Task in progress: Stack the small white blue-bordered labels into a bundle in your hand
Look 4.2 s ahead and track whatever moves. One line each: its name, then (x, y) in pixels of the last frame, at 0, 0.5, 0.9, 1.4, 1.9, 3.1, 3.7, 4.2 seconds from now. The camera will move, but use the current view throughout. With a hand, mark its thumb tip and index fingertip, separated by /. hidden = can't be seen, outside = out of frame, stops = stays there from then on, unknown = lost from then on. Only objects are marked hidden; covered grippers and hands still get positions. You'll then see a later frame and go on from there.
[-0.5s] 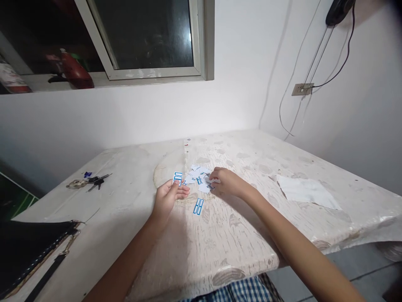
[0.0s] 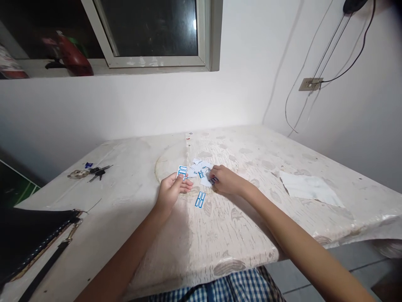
bundle of blue-bordered labels: (182, 172) (184, 173) (195, 179) (200, 185) (200, 185) (199, 184) (186, 175) (190, 178)
left hand: (186, 173)/(188, 178) (187, 173)/(190, 178) (199, 179)/(198, 184) (199, 182)/(204, 185) (204, 190)/(207, 183) (205, 188)/(208, 185) (188, 179)/(193, 180) (192, 182)/(196, 182)
right hand: (210, 183)/(211, 181) (210, 177)/(213, 178) (210, 172)/(207, 167) (203, 176)/(206, 172) (202, 179)/(203, 176) (199, 182)/(199, 172) (204, 186)/(210, 186) (210, 174)/(202, 164)

